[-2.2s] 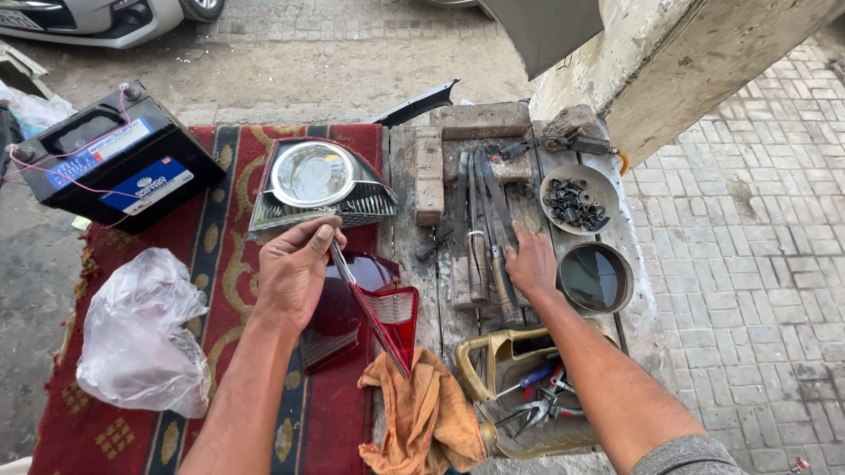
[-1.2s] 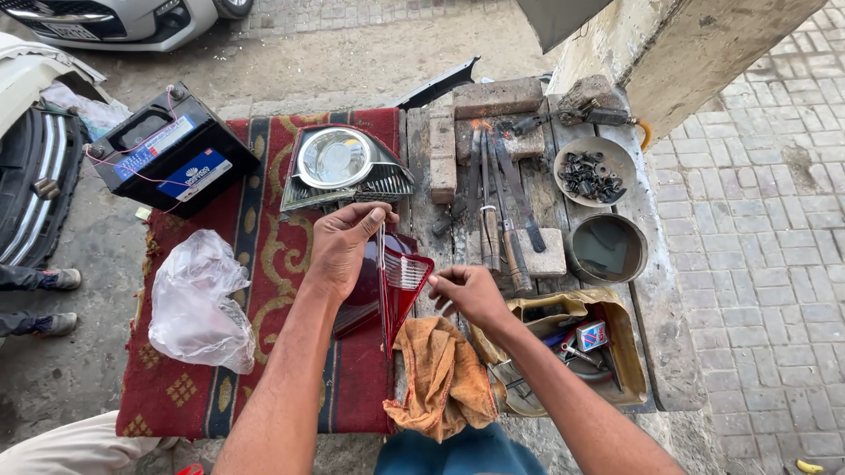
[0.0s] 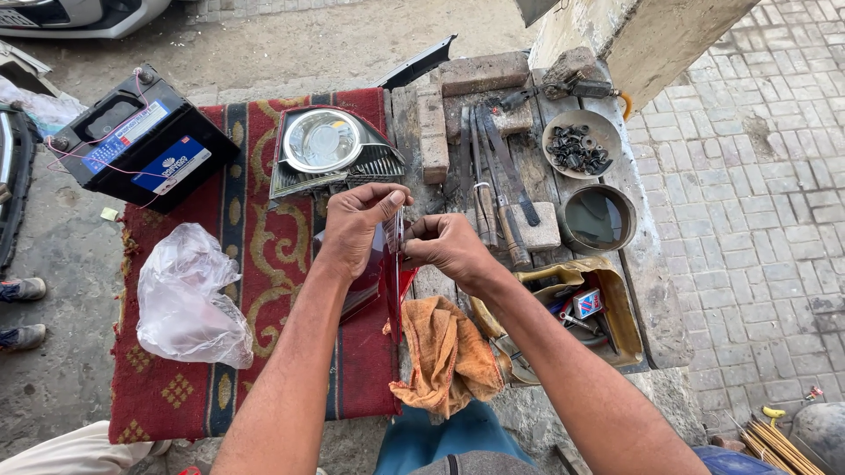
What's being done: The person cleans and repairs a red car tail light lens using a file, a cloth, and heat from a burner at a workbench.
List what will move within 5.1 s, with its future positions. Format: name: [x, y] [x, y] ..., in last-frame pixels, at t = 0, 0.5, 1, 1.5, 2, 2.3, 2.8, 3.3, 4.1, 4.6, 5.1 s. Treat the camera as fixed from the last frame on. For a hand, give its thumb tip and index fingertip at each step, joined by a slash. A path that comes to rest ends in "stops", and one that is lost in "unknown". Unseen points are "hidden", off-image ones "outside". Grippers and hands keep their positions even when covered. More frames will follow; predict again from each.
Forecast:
flat metal file: [510, 168] [510, 168] [510, 168] [510, 168] [501, 163] [502, 154] [512, 148] [430, 251] [403, 288] [405, 294] [488, 249]
left hand: [408, 192]/[407, 187] [398, 186]/[398, 183] [395, 187]/[395, 184] [398, 185]/[397, 182] [386, 175]/[388, 173] [381, 171]/[381, 168] [376, 171]/[375, 168] [362, 176]/[362, 172] stops
right hand: [395, 248]/[399, 241] [394, 251]/[394, 243] [396, 249]/[396, 244] [399, 249]/[398, 243] [512, 204]/[531, 188] [522, 195]/[525, 186] [514, 184]/[515, 176] [480, 322]/[463, 275] [473, 378]/[453, 316] [471, 393]/[453, 330] [540, 334]/[530, 274]

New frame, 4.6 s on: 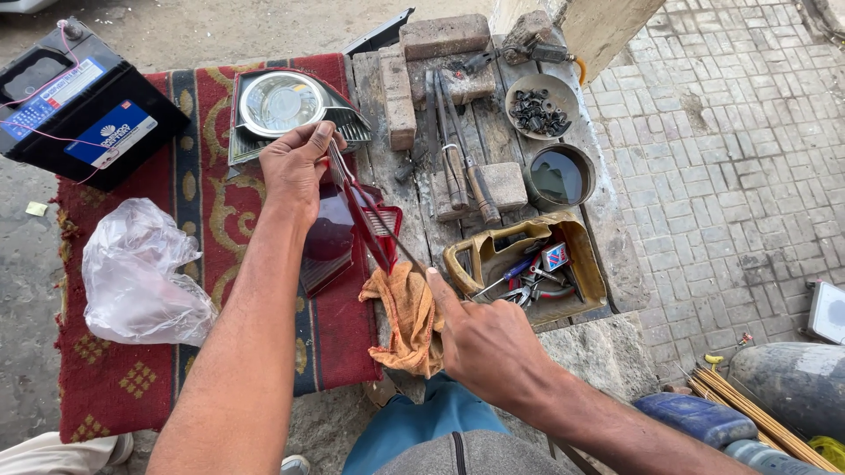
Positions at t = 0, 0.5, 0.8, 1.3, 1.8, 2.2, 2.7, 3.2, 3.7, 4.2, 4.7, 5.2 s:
red tail light lens: [368, 216] [369, 213] [375, 208] [374, 203] [388, 208] [382, 213] [379, 214] [395, 208] [385, 195] [373, 200] [377, 213] [381, 220]
flat metal file: [389, 231] [469, 176] [488, 120] [471, 107] [482, 103] stops
thin red plastic strip: hidden hidden hidden hidden hidden hidden hidden hidden [412, 196] [420, 186] [418, 188] [405, 239]
left hand: [331, 124]/[333, 129] [330, 122]/[335, 125] [338, 117]/[341, 118] [341, 117]/[339, 116] [373, 125]/[371, 123] [376, 129]/[374, 127] [378, 130]/[376, 127] [366, 130]/[366, 130] [343, 118]/[346, 118] [338, 119]/[347, 116] [343, 126]/[356, 126] [363, 132]/[375, 130]
right hand: [458, 326]/[437, 269] [522, 256]/[510, 202] [502, 160]/[491, 133] [493, 159]/[494, 136] [386, 188]/[385, 184] [388, 183]/[386, 178] [379, 188]/[379, 183] [395, 177]/[396, 174] [414, 197]/[407, 187] [430, 198]/[423, 193] [425, 196]/[422, 192] [363, 160]/[365, 154]

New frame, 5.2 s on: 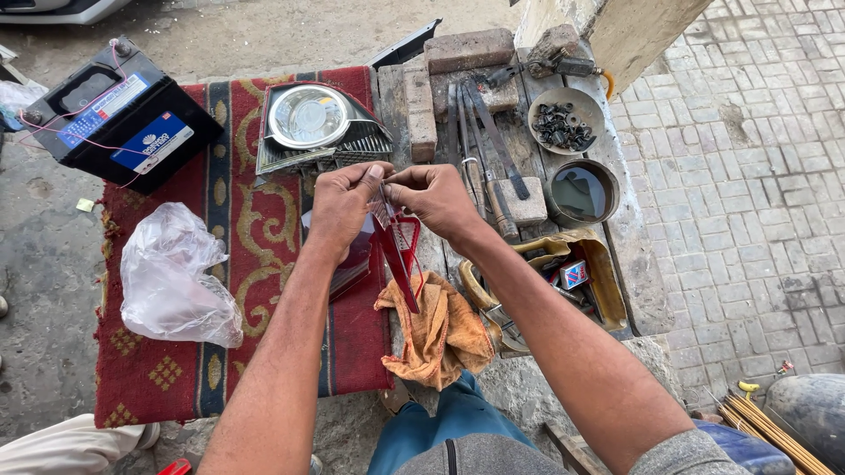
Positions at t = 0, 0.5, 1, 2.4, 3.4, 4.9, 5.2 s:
red tail light lens: [395, 248] [390, 249] [400, 251] [384, 233] [353, 213] [324, 217] [320, 217]
flat metal file: [498, 140] [498, 140] [498, 140] [498, 140] [498, 140] [470, 137] [472, 141]
thin red plastic strip: [417, 268] [433, 261] [449, 254] hidden hidden [496, 265] [496, 265]
left hand: [381, 164]/[393, 162] [386, 167]/[396, 160] [390, 167]/[396, 173] [354, 191]/[386, 216] [322, 183]/[321, 177] [276, 190]/[303, 174] [262, 185]/[316, 175]
right hand: [379, 192]/[382, 185] [392, 186]/[388, 182] [402, 198]/[397, 191] [431, 274]/[423, 278] [454, 269]/[445, 271] [494, 187]/[492, 179] [495, 188]/[491, 178]

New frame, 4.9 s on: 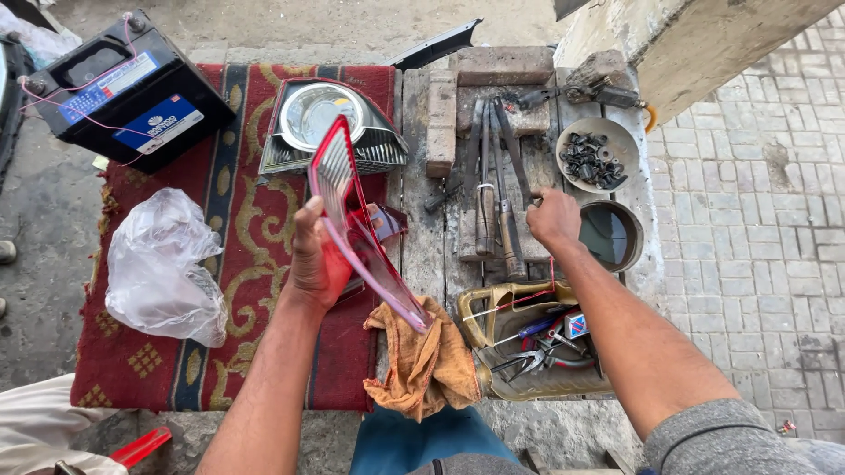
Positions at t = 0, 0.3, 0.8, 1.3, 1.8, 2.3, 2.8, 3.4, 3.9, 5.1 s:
red tail light lens: [354, 231] [352, 234] [354, 233] [358, 228] [355, 224] [351, 221] [352, 221] [354, 220] [357, 220] [345, 190]
flat metal file: [514, 154] [515, 159] [515, 158] [516, 156] [515, 157] [516, 161] [513, 161] [516, 158] [517, 151] [426, 212]
left hand: [309, 199]/[338, 181] [296, 195]/[353, 187] [295, 191]/[359, 181] [308, 191]/[357, 181] [306, 190]/[351, 183] [305, 185]/[349, 181] [306, 187]/[351, 182] [309, 186]/[351, 181] [311, 181]/[352, 178] [304, 155]/[335, 156]
right hand: [531, 210]/[529, 201] [531, 212]/[529, 200] [533, 213]/[530, 201] [534, 210]/[530, 199] [533, 209]/[529, 198] [534, 211]/[528, 201] [530, 211]/[526, 200] [530, 207]/[525, 198] [523, 192]/[528, 186] [504, 279]/[471, 233]

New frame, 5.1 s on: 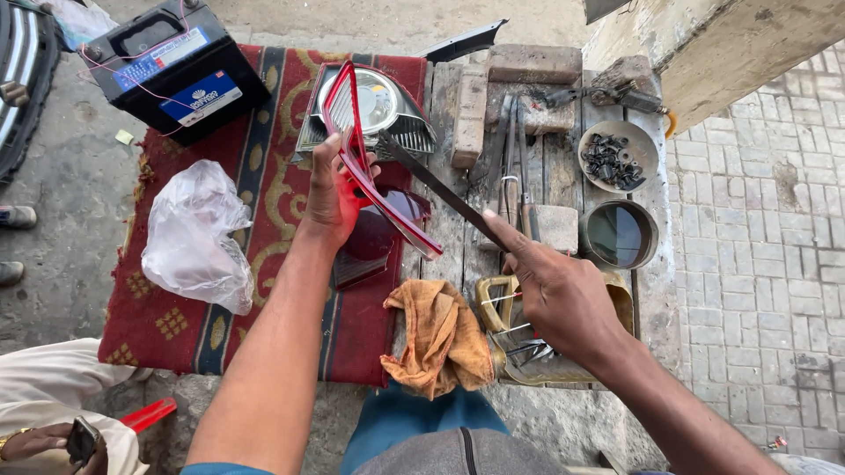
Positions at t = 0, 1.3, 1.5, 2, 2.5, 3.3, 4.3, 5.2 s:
flat metal file: [446, 194] [431, 238] [431, 237] [426, 239] [425, 244] stops
left hand: [329, 132]/[356, 138] [328, 132]/[345, 128] [328, 133]/[346, 126] [330, 131]/[348, 129] [330, 132]/[346, 127] [331, 131]/[348, 128] [332, 137]/[349, 125] [332, 132]/[353, 119]
right hand: [517, 263]/[488, 217] [513, 305]/[478, 256] [517, 302]/[481, 252] [508, 309]/[470, 258] [502, 317]/[467, 269] [506, 323]/[465, 273] [515, 344]/[473, 272] [516, 347]/[476, 277]

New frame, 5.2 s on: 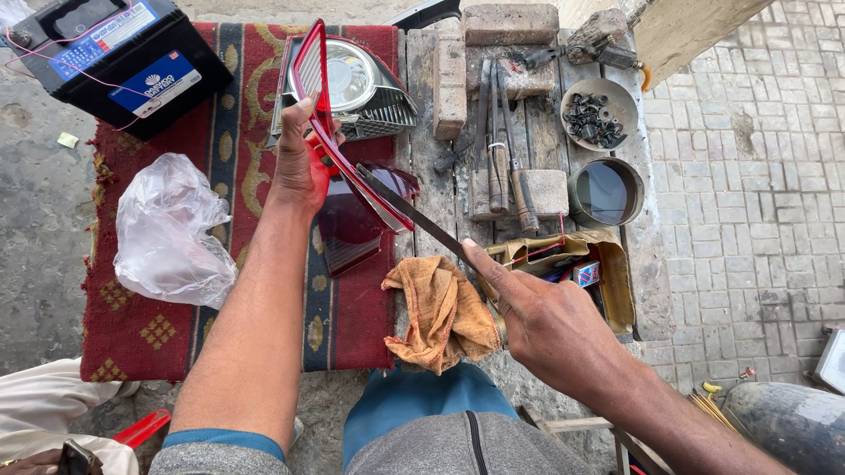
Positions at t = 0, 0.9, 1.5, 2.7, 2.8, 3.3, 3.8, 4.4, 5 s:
flat metal file: [419, 218] [479, 153] [528, 110] [521, 117] [520, 116] stops
left hand: [304, 106]/[323, 93] [299, 96]/[323, 88] [289, 104]/[319, 108] stops
right hand: [516, 310]/[471, 244] [551, 243]/[539, 189] [547, 169]/[549, 135] [532, 168]/[534, 143] stops

